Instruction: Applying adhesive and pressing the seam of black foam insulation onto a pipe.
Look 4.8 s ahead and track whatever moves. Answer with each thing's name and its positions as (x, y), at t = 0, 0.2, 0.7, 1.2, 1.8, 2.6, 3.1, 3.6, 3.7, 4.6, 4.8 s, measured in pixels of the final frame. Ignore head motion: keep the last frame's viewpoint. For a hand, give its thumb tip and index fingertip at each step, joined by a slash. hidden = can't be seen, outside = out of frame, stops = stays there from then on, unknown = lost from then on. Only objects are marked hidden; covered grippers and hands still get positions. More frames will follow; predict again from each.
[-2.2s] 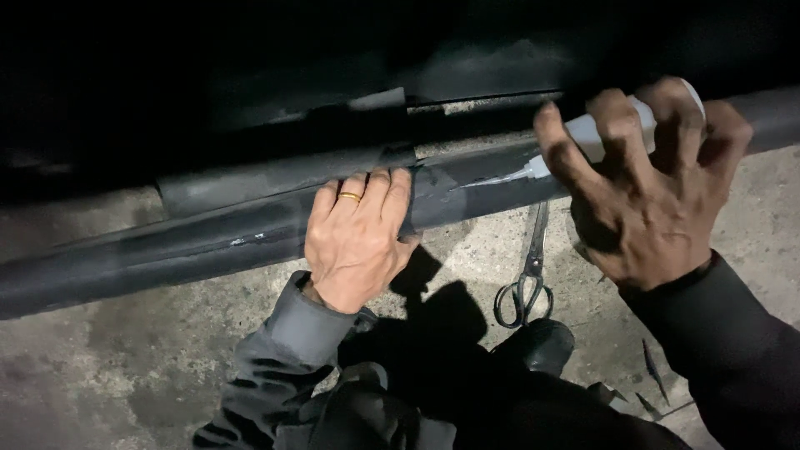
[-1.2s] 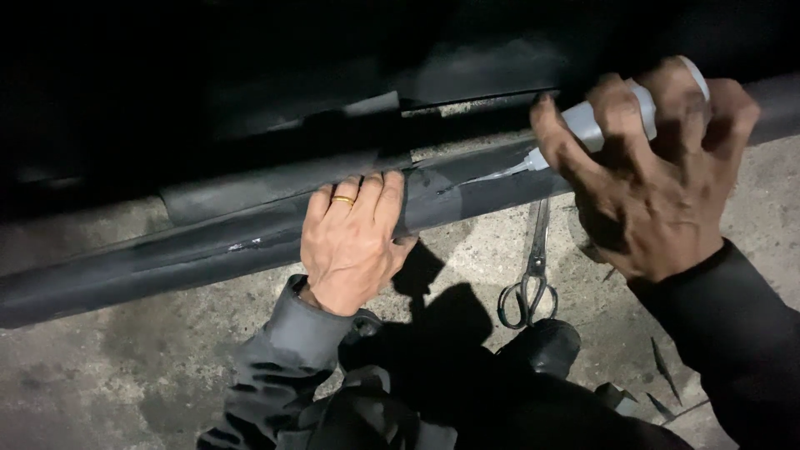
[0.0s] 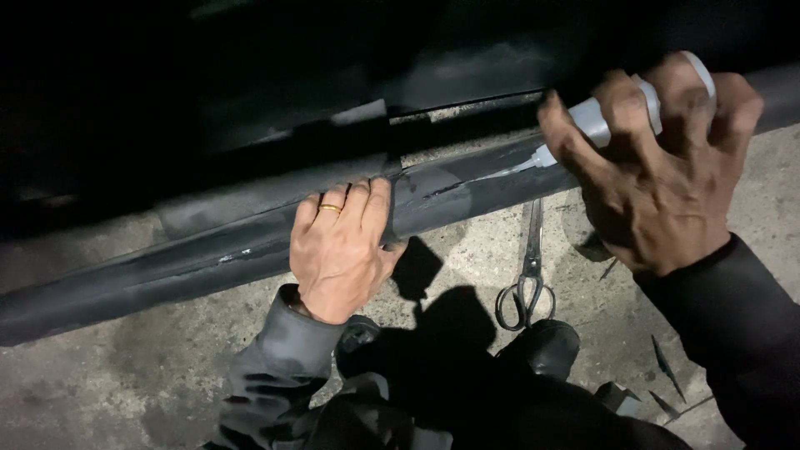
white glue bottle with thin nozzle: (619, 110) (626, 109) (630, 111) (634, 110) (642, 105) (665, 101) (736, 216) (602, 333) (598, 326) stops
left hand: (401, 243)/(380, 176) (399, 243)/(380, 176) (401, 242)/(378, 179) (400, 242)/(378, 181) (397, 246)/(375, 180) (397, 237)/(371, 183) (393, 243)/(369, 186) (386, 242)/(358, 191) (380, 236)/(353, 194) (386, 245)/(368, 184) (384, 247)/(369, 185)
right hand: (602, 138)/(562, 104) (619, 136)/(580, 109) (617, 146)/(575, 111) (615, 144)/(580, 107) (618, 156)/(583, 111) (661, 129)/(612, 108) (686, 207)/(714, 174) (597, 346)/(623, 325) (635, 342)/(640, 319) (651, 214)/(650, 208) (659, 220)/(671, 211)

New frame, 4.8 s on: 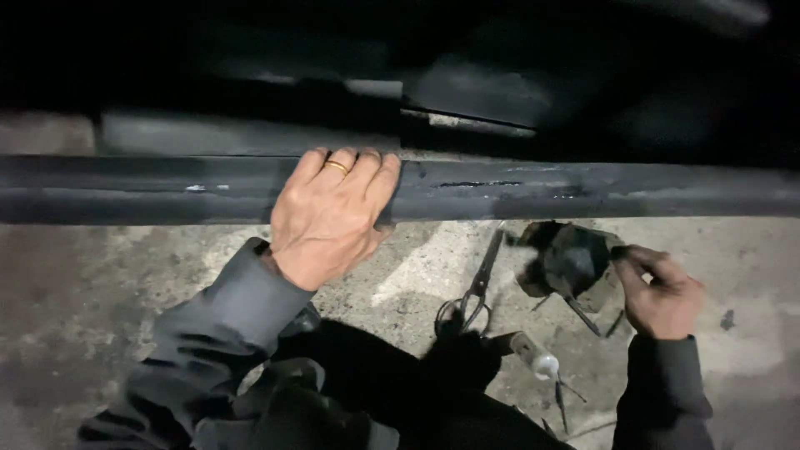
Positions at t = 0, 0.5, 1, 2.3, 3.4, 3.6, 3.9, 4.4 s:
left hand: (385, 226)/(393, 157) (381, 223)/(387, 151) (383, 219)/(386, 149) (369, 224)/(383, 159) (373, 219)/(416, 172) (373, 204)/(419, 167) (415, 222)/(441, 166) (435, 208)/(465, 171)
right hand: (617, 260)/(627, 255) (539, 182)/(536, 168) (489, 188)/(485, 176) (405, 242)/(431, 186) (607, 269)/(664, 224) (516, 245)/(548, 194) (481, 221)/(510, 161) (482, 217)/(503, 171)

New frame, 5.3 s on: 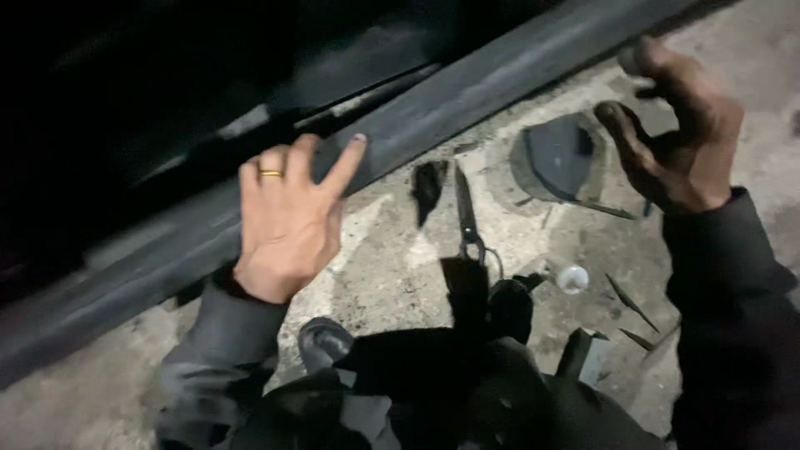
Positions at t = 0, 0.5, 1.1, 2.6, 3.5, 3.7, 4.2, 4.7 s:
white glue bottle with thin nozzle: (566, 276) (566, 276) (547, 289) (444, 267) (294, 91) (271, 86) (287, 86) (249, 85)
left hand: (330, 199)/(359, 138) (327, 191)/(346, 134) (281, 221)/(253, 180) (347, 293)/(304, 288) (254, 250)/(198, 203) stops
right hand: (596, 123)/(635, 73) (640, 221)/(650, 192) (530, 296)/(572, 270) (456, 262)/(473, 213) (416, 95)/(358, 62) (399, 94)/(346, 70) (419, 95)/(363, 73) (391, 102)/(327, 79)

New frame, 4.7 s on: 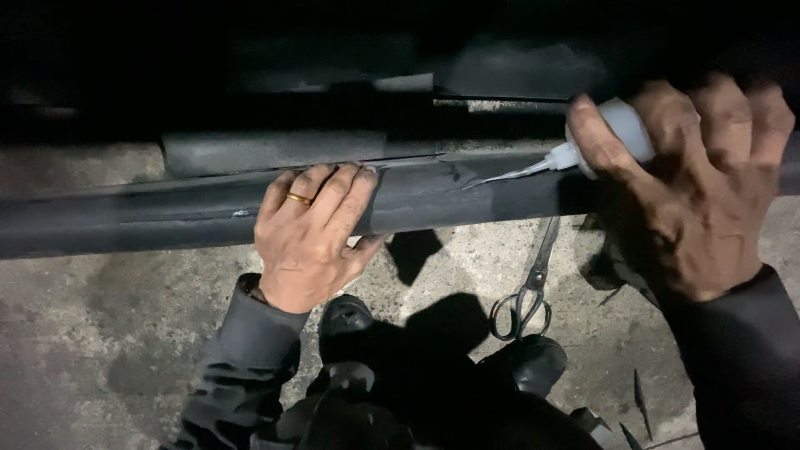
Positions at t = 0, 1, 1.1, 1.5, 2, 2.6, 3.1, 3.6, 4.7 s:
white glue bottle with thin nozzle: (612, 135) (609, 133) (611, 133) (624, 132) (631, 131) (639, 130) (644, 128) (648, 127) (655, 126)
right hand: (606, 158)/(575, 117) (618, 135)/(555, 117) (615, 139)/(558, 115) (616, 145)/(573, 115) (629, 138)/(579, 113) (644, 139)/(588, 110) (644, 141)/(603, 112) (645, 141)/(604, 111) (689, 147)/(623, 117)

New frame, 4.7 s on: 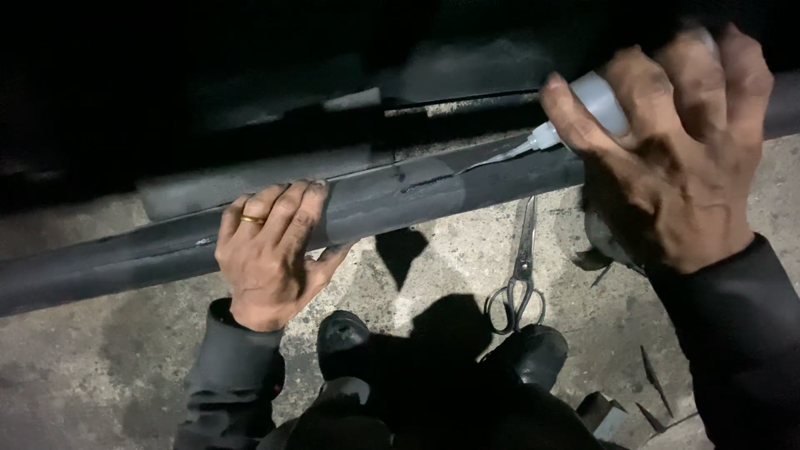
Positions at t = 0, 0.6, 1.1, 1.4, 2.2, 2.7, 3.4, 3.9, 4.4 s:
white glue bottle with thin nozzle: (596, 103) (596, 105) (597, 98) (606, 96) (612, 95) (606, 96) (621, 96) (627, 97) (635, 96)
right hand: (637, 119)/(559, 99) (625, 114)/(564, 96) (614, 119)/(565, 101) (638, 114)/(570, 96) (628, 121)/(583, 98) (629, 105)/(556, 88) (644, 118)/(591, 96) (657, 112)/(606, 97) (675, 100)/(613, 93)

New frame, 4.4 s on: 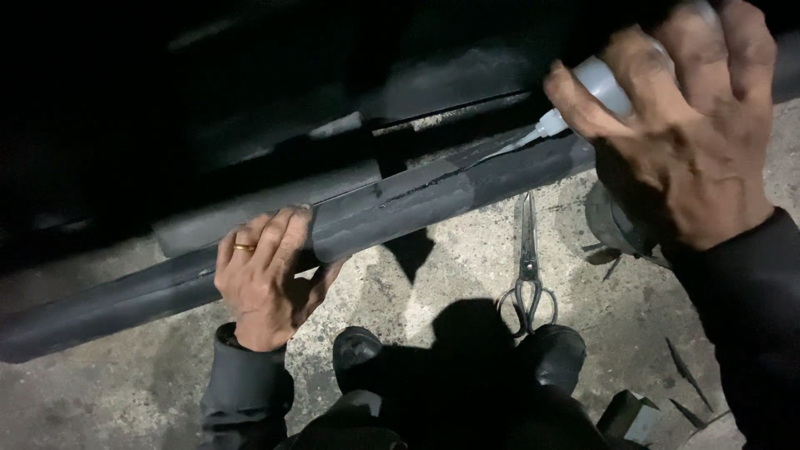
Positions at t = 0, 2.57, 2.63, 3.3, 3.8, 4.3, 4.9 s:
white glue bottle with thin nozzle: (606, 81) (598, 326) (600, 325) (595, 311) (593, 319) (590, 332) (590, 332)
left hand: (345, 255)/(307, 208) (363, 250)/(343, 189) (364, 249)/(345, 191) (401, 233)/(363, 129) (389, 224)/(366, 127) (387, 235)/(370, 162) (381, 231)/(367, 177)
right hand: (650, 80)/(582, 81) (591, 364)/(608, 341) (585, 349)/(602, 327) (574, 328)/(608, 303) unknown

